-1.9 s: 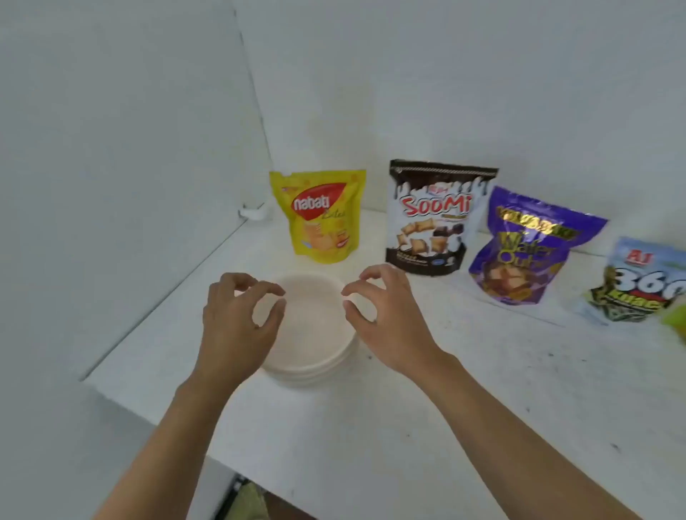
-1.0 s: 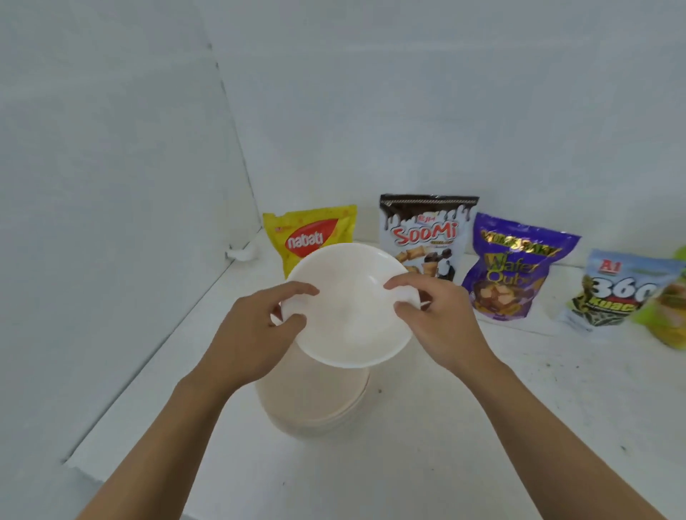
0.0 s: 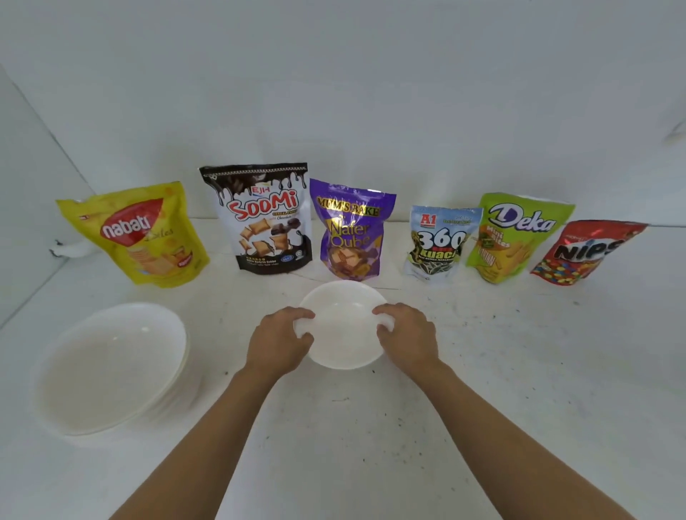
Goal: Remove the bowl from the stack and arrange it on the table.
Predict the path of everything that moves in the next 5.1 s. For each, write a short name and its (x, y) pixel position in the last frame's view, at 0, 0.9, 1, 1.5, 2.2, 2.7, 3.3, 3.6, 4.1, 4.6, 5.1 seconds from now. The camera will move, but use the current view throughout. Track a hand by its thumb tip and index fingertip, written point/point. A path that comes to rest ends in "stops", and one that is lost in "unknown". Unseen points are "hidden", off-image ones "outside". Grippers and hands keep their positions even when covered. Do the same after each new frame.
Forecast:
white shallow bowl: (113, 367) (113, 367) (113, 367) (121, 363) (174, 239) (443, 273) (476, 319) (473, 318) (465, 319) stops
left hand: (309, 331)/(311, 311) (141, 260)/(147, 262) (98, 286)/(102, 282) (76, 394)/(92, 371) (108, 269)/(116, 245) (397, 286)/(409, 252) (448, 330)/(449, 298) (459, 315)/(453, 291) (365, 246)/(370, 234) (75, 343)/(76, 328) (76, 383)/(72, 361)
right hand: (380, 325)/(372, 310) (208, 253)/(205, 249) (166, 274)/(164, 274) (172, 362)/(163, 345) (241, 247)/(223, 223) (491, 287)/(485, 261) (520, 338)/(510, 313) (510, 322)/(507, 301) (430, 241)/(430, 233) (169, 321)/(162, 310) (173, 354)/(156, 340)

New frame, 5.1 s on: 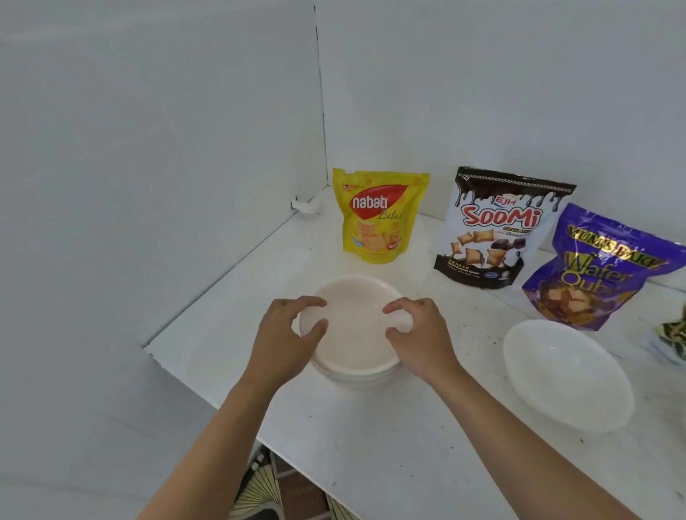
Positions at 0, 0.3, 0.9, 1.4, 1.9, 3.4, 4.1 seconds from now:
white shallow bowl: (356, 324) (358, 319) (466, 260) outside outside outside outside
left hand: (325, 321)/(328, 302) (315, 325)/(332, 301) (412, 258)/(447, 214) outside outside outside (352, 309)/(357, 300)
right hand: (391, 328)/(380, 310) (404, 326)/(385, 305) (536, 280)/(524, 243) outside outside outside (440, 312)/(436, 299)

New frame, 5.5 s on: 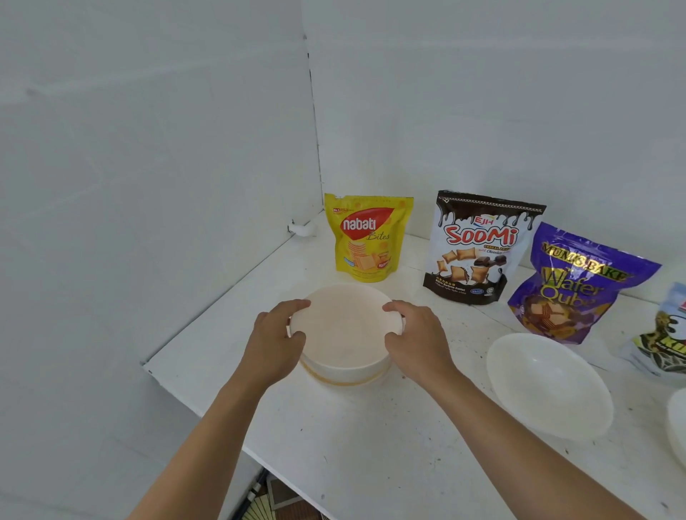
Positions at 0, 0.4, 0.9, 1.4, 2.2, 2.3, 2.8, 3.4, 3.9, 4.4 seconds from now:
large cream bowl: (345, 327) (397, 299) (550, 358) (595, 501) outside outside outside stops
large cream bowl: hidden (355, 350) (355, 350) (355, 350) (355, 350) (355, 350) (355, 350) (345, 340) (342, 339) (341, 333)
left hand: (293, 337)/(309, 302) (340, 300)/(360, 263) (480, 358)/(515, 315) (524, 495)/(565, 449) (500, 516)/(524, 471) (504, 501)/(517, 463) (393, 350)/(397, 352) (316, 353)/(315, 323) (296, 348)/(307, 317) (295, 341)/(305, 309)
right hand: (391, 338)/(381, 303) (453, 312)/(437, 276) (626, 380)/(608, 344) outside/(657, 479) outside outside/(609, 510) (491, 379)/(491, 372) (378, 341)/(382, 322) (392, 348)/(383, 319) (392, 337)/(381, 311)

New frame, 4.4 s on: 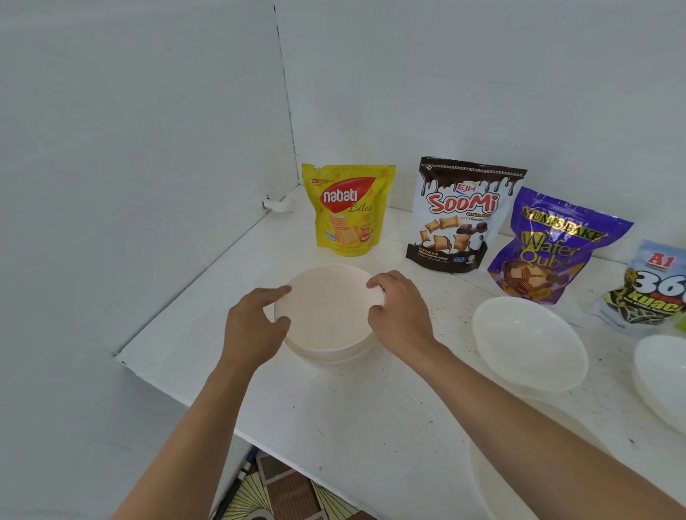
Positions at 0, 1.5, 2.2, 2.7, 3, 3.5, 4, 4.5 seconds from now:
large cream bowl: (329, 308) outside outside outside stops
large cream bowl: hidden (310, 307) (310, 307) (310, 307) (310, 307) (310, 307) (310, 307) (330, 319)
left hand: (282, 319)/(289, 286) (683, 424)/outside outside outside outside outside (491, 331)/(492, 339) (316, 323)/(312, 304)
right hand: (381, 308)/(368, 283) outside outside outside outside outside (619, 363)/(620, 358) (364, 316)/(362, 296)

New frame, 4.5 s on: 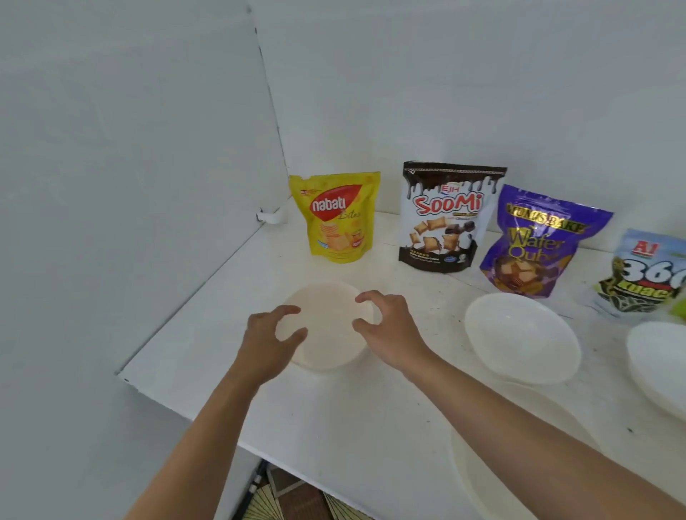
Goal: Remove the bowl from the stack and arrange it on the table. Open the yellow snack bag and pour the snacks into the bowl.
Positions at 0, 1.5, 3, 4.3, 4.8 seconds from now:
large cream bowl: (326, 325) outside outside hidden hidden
left hand: (308, 329)/(304, 311) outside outside (443, 333)/(459, 347) (322, 247)/(328, 253)
right hand: (354, 320)/(351, 300) outside outside (565, 340)/(564, 351) (397, 249)/(394, 254)

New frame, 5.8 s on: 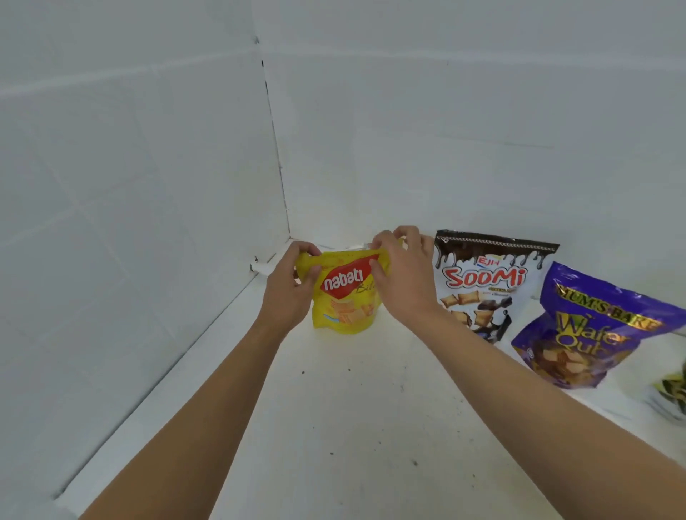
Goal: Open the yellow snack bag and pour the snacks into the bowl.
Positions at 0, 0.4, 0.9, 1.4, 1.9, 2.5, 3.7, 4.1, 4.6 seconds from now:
yellow Nabati snack bag: (345, 289) (340, 357) (368, 446) (400, 476) (383, 457) (369, 444) (375, 450) (391, 430) (412, 389)
left hand: (316, 265)/(320, 257) (305, 318)/(312, 315) (360, 417)/(374, 425) (397, 458)/(386, 439) (341, 394)/(341, 403) (356, 367)/(334, 380) (321, 393)/(328, 409) (346, 477)/(348, 453) (343, 440)/(308, 387)
right hand: (376, 260)/(374, 247) (378, 308)/(375, 305) (411, 396)/(408, 390) (426, 418)/(408, 418) (449, 429)/(439, 431) (407, 463)/(402, 458) (380, 458)/(378, 443) (386, 380)/(385, 372) (504, 295)/(491, 301)

